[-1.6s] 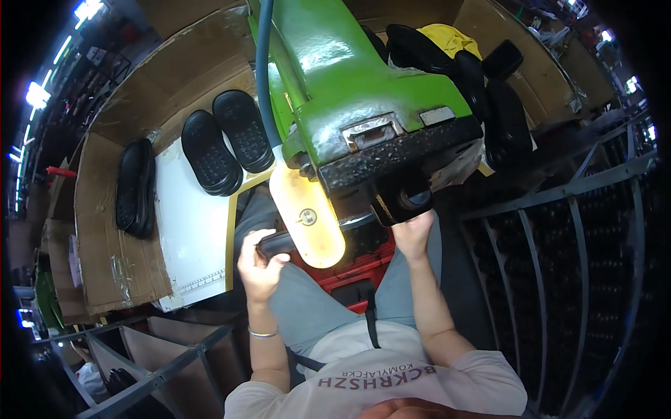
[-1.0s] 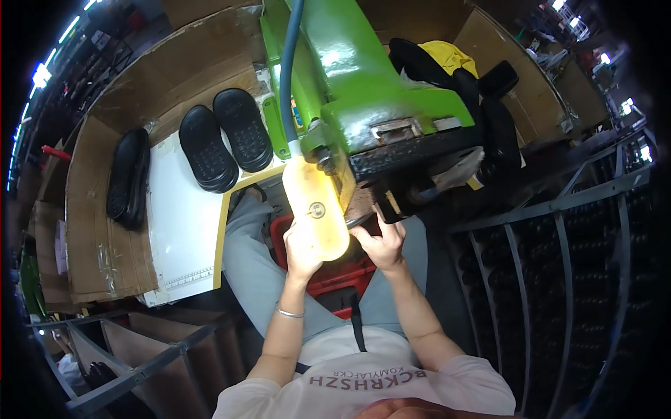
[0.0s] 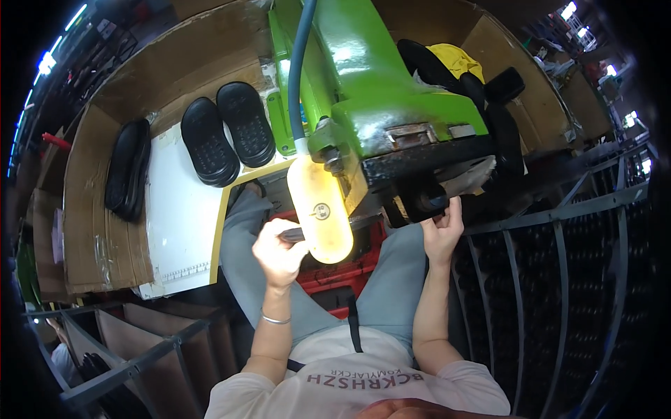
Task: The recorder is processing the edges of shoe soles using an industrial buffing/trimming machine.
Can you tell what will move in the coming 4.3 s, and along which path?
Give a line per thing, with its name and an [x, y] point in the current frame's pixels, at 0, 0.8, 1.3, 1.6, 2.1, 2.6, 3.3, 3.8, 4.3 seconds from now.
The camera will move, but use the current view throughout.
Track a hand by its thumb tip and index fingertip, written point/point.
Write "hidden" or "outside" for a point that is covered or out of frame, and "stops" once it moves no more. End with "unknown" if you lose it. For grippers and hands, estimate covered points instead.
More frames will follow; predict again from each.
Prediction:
black shoe sole: [367, 218] [384, 216] [377, 216] [381, 218] [310, 239] [361, 222] [377, 215] [288, 242] [242, 114]
left hand: [311, 238]/[294, 227] [367, 231]/[335, 212] [355, 231]/[332, 219] [322, 239]/[309, 224] [253, 263]/[242, 255] [333, 234]/[319, 213] [344, 240]/[328, 221] [223, 286]/[209, 263] [261, 151]/[256, 138]
right hand: [414, 211]/[441, 182] [420, 199]/[431, 176] [428, 195]/[448, 175] [421, 202]/[457, 175] [354, 231]/[383, 199] [353, 227]/[367, 204] [423, 210]/[444, 204] [345, 234]/[366, 211] [362, 231]/[367, 220]

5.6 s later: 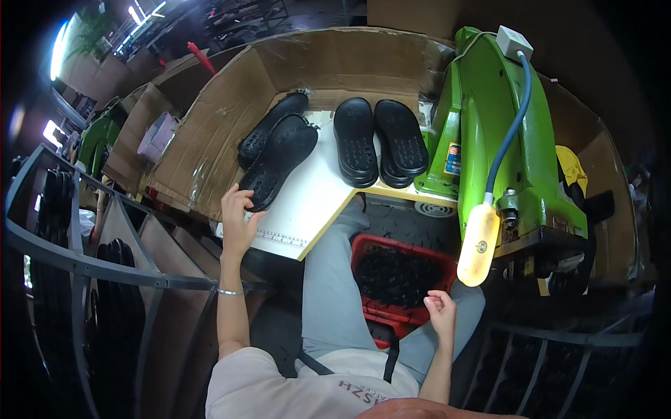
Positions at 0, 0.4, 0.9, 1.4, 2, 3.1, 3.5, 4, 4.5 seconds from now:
black shoe sole: [278, 160] [317, 264] [481, 280] [426, 263] [454, 276] [459, 273] [418, 268] [453, 274] [467, 276]
left hand: [260, 213]/[248, 206] [265, 293]/[252, 274] [441, 285]/[436, 258] [387, 262]/[375, 246] [430, 274]/[432, 265] [404, 268]/[392, 251] [370, 268]/[361, 259] [438, 274]/[435, 260] [442, 285]/[432, 259]
right hand: [426, 300]/[430, 293] [423, 300]/[428, 284] [517, 291]/[546, 275] [466, 274]/[504, 257] [442, 276]/[476, 267] [485, 284]/[515, 272] [451, 280]/[485, 265] [443, 274]/[462, 259] [502, 283]/[519, 281]

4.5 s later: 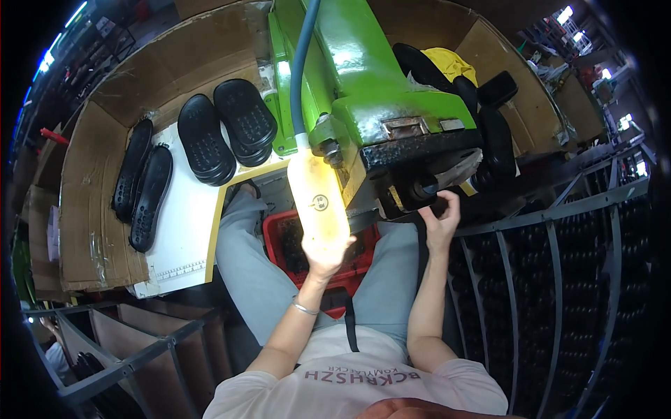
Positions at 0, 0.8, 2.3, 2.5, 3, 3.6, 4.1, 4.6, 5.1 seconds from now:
black shoe sole: [372, 215] [324, 233] [200, 139] [189, 172] [253, 301] [199, 138] [204, 132] stops
black shoe sole: [150, 198] [150, 198] [150, 198] [150, 198] [150, 198] [150, 198] [154, 193] [204, 260] [374, 217]
left hand: [350, 236]/[326, 216] [286, 267]/[268, 245] [209, 185]/[204, 172] [195, 255]/[186, 254] [189, 333]/[185, 298] [210, 172]/[208, 159] [164, 236]/[146, 225] [240, 303]/[222, 305] [338, 247]/[318, 225]
right hand: [416, 204]/[434, 194] [370, 224]/[382, 201] [333, 272]/[333, 256] [330, 269]/[330, 254] [320, 266]/[315, 271] [345, 267]/[350, 257] [342, 267]/[345, 259] [326, 265]/[325, 246] [418, 211]/[446, 182]

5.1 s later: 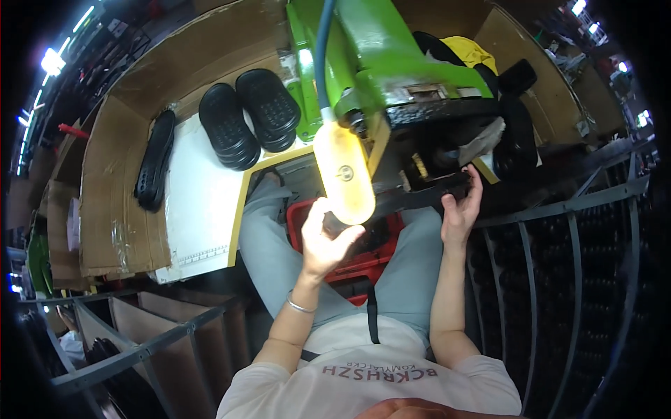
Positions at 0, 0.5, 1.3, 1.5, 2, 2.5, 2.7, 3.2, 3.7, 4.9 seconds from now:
black shoe sole: [398, 200] [334, 211] [374, 200] [373, 205] [390, 197] [323, 215] [368, 208] [372, 202] [347, 212] [332, 214]
left hand: [362, 230]/[342, 208] [298, 234]/[281, 220] [365, 212]/[352, 200] [367, 211]/[354, 203] [341, 217]/[321, 202] [276, 239]/[263, 232] [327, 228]/[304, 219] [336, 215]/[306, 213] [322, 226]/[311, 214] [286, 242]/[272, 222]
right hand: [442, 195]/[470, 168] [381, 204]/[420, 168] [374, 210]/[380, 190] [396, 209]/[398, 195] [439, 195]/[465, 173] [371, 217]/[398, 189] [412, 210]/[448, 187] [424, 203]/[457, 179] [375, 209]/[389, 192] [374, 213]/[407, 176]

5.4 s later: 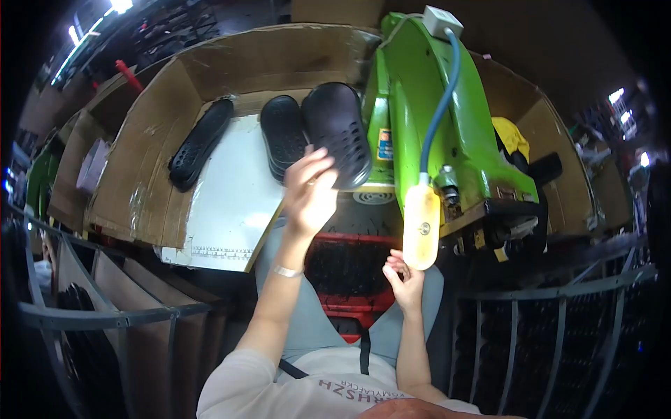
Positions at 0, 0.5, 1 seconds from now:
left hand: [334, 185]/[329, 175] [339, 171]/[344, 152] [200, 172]/[186, 163]
right hand: [385, 269]/[392, 253] [391, 271]/[395, 260] [363, 260]/[372, 239]

